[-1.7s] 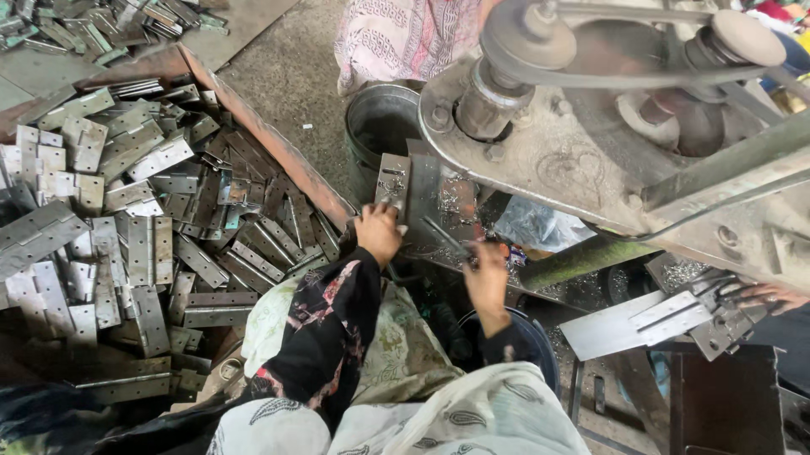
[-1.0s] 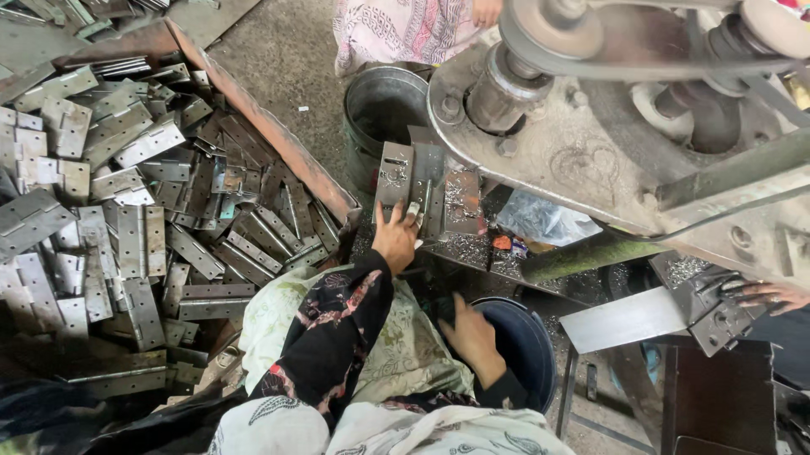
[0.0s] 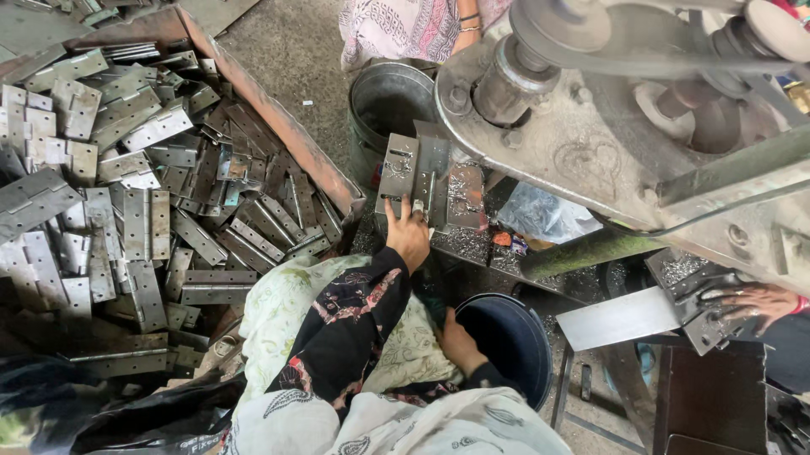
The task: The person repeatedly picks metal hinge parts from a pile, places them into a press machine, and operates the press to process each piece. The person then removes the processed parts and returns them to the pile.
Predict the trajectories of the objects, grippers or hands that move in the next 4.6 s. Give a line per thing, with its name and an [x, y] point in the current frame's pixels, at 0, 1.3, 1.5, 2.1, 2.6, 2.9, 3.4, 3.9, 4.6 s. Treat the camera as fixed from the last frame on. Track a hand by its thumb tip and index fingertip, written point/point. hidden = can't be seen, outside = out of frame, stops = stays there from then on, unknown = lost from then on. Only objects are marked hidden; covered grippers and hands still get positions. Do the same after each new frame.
steel butt hinge: [430, 197] [429, 184] [431, 180] [433, 170] stops
left hand: [424, 230]/[418, 226] [423, 217]/[418, 205] [422, 211]/[418, 204] [429, 201]/[424, 192] [425, 209]/[424, 195] stops

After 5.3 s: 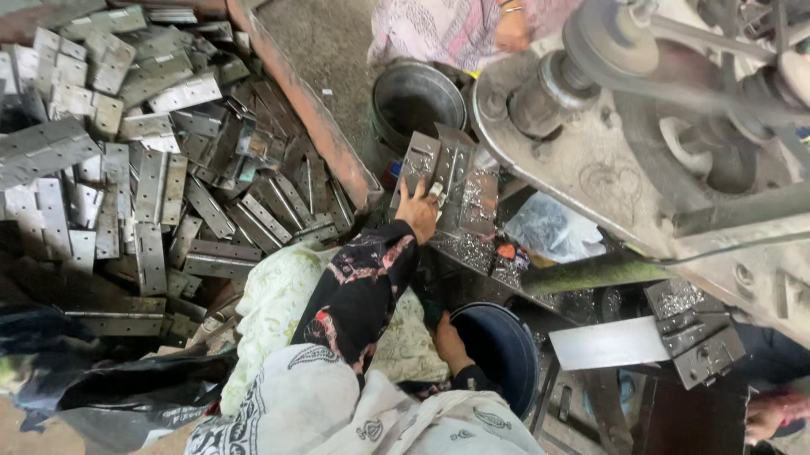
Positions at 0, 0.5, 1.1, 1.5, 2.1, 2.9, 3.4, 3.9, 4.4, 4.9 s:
steel butt hinge: hidden hidden hidden hidden [280, 216] [347, 188] [429, 219] [436, 206] [441, 198] [444, 185]
green cloth-wrapped machine lever: [433, 311] [432, 309] [431, 314] [449, 307] [454, 308] [438, 307] [433, 306] [441, 303] [432, 315] [431, 311]
left hand: [434, 214]/[435, 202] [429, 214]/[432, 200] [434, 207]/[434, 191] [413, 196]/[414, 173] [283, 224]/[292, 213] [332, 189]/[327, 163] [422, 222]/[425, 197] [420, 236]/[425, 220] [428, 237]/[425, 219] [430, 219]/[430, 206]
right hand: [422, 324]/[443, 307] [418, 322]/[440, 306] [426, 326]/[447, 301] [447, 323]/[463, 310] [457, 324]/[478, 306] [438, 325]/[458, 310] [428, 325]/[446, 314] [436, 322]/[454, 313] [425, 328]/[447, 312] [425, 325]/[443, 307]

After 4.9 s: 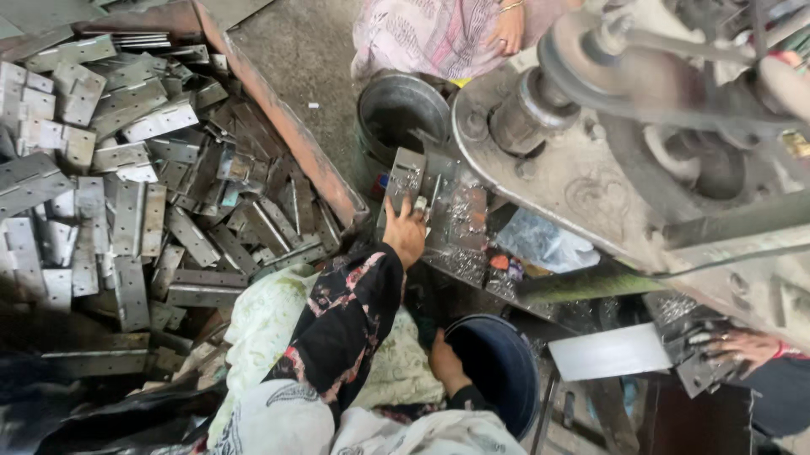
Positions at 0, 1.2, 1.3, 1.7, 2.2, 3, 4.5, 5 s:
steel butt hinge: [434, 196] [441, 173] [443, 172] [429, 212] [429, 228] [445, 225] [434, 203] [437, 192]
left hand: [422, 230]/[421, 217] [433, 205]/[428, 197] [432, 205]/[427, 196] [418, 244]/[415, 230] [420, 253]/[423, 238] [402, 229]/[406, 213] [427, 234]/[421, 223] [431, 217]/[426, 207]
right hand: [422, 338]/[439, 318] [431, 348]/[438, 321] [430, 347]/[445, 323] [432, 337]/[450, 326] [435, 315]/[451, 301] [450, 255]/[466, 235] [437, 350]/[455, 327] [435, 345]/[454, 333]

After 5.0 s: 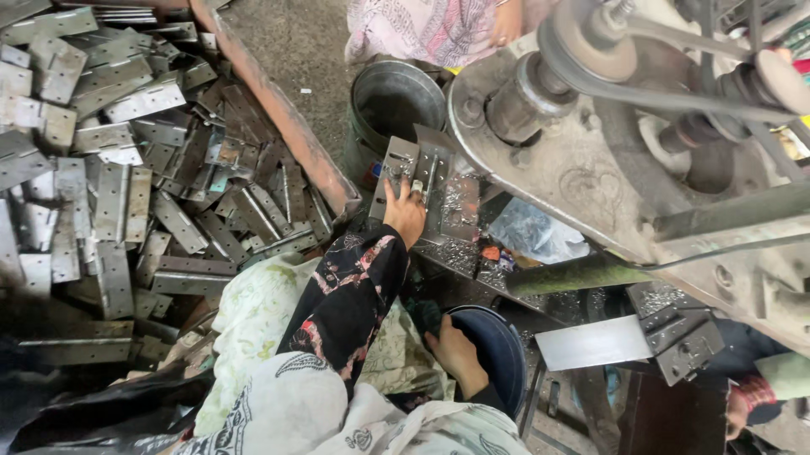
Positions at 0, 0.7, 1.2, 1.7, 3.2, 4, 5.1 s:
steel butt hinge: [430, 181] [429, 179] [430, 180] [431, 178] [430, 179] [427, 173] [429, 159]
left hand: [424, 206]/[418, 196] [422, 209]/[419, 197] [417, 216]/[418, 202] [416, 214]/[417, 201] [409, 223]/[412, 209] [407, 207]/[410, 191] [240, 251]/[235, 234]
right hand: [425, 334]/[444, 321] [414, 337]/[435, 317] [422, 334]/[443, 315] [424, 329]/[446, 309] [416, 329]/[426, 305] [403, 338]/[426, 314] [444, 329]/[460, 315]

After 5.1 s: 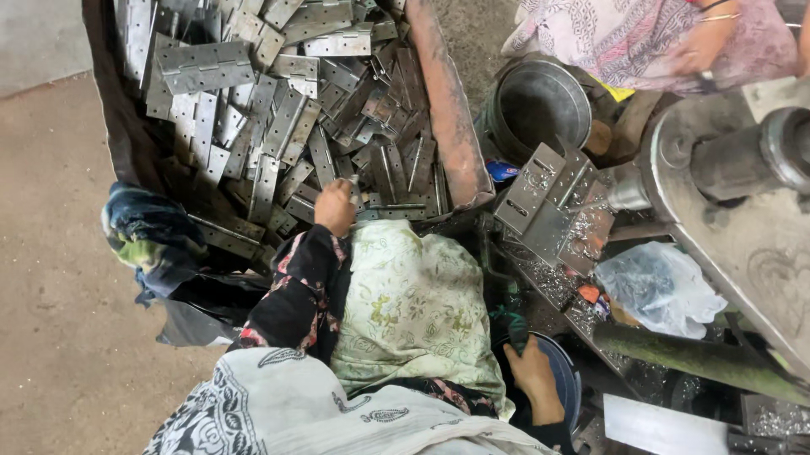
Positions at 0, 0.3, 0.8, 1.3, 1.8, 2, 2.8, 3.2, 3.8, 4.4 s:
steel butt hinge: hidden hidden [366, 170] [321, 154] [502, 215] [519, 223] [533, 218] [537, 216] [541, 212] [546, 199]
green cloth-wrapped machine lever: [511, 327] [512, 331] [511, 330] [501, 318] [499, 318] [497, 318] [499, 327] [490, 326] [502, 324] [490, 324]
left hand: [350, 199]/[352, 183] [387, 194]/[375, 173] [373, 181]/[348, 156] [334, 167]/[317, 139] [492, 212]/[492, 180] [500, 226]/[508, 207] [521, 249]/[518, 239] [511, 244]/[518, 227] [518, 249]/[514, 238] [524, 234]/[520, 223]
right hand: [507, 345]/[527, 339] [507, 348]/[523, 346] [504, 347]/[519, 346] [490, 336]/[510, 331] [483, 329]/[502, 327] [481, 330]/[500, 329] [483, 342]/[506, 335] [475, 339]/[501, 326] [491, 340]/[514, 333] [475, 338]/[499, 318]

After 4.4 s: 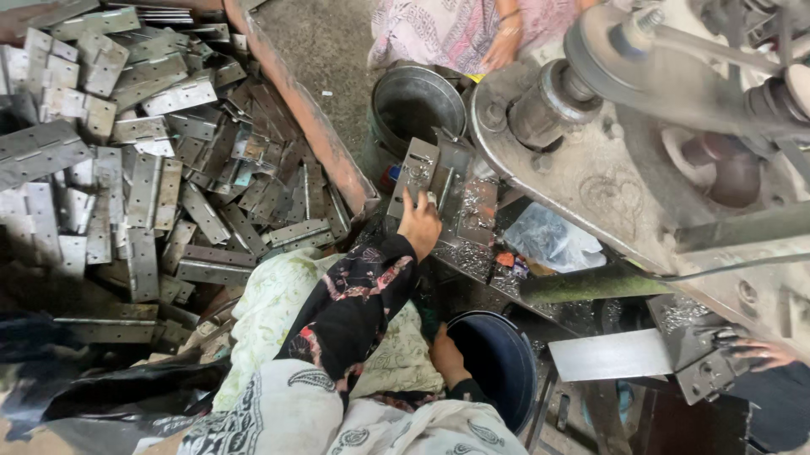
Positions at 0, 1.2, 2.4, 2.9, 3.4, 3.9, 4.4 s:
steel butt hinge: [444, 190] [452, 168] [440, 224] [477, 239] [437, 213] [443, 209] [444, 206]
left hand: [435, 227]/[429, 218] [438, 201]/[433, 194] [427, 252]/[429, 238] [446, 228]/[455, 216] [425, 257]/[422, 233] [424, 241]/[425, 229] [431, 236]/[428, 223]
right hand: [425, 339]/[441, 311] [417, 335]/[439, 320] [436, 316]/[452, 306] [487, 261]/[491, 257] [431, 263]/[438, 235] [428, 343]/[446, 319] [434, 337]/[453, 322]

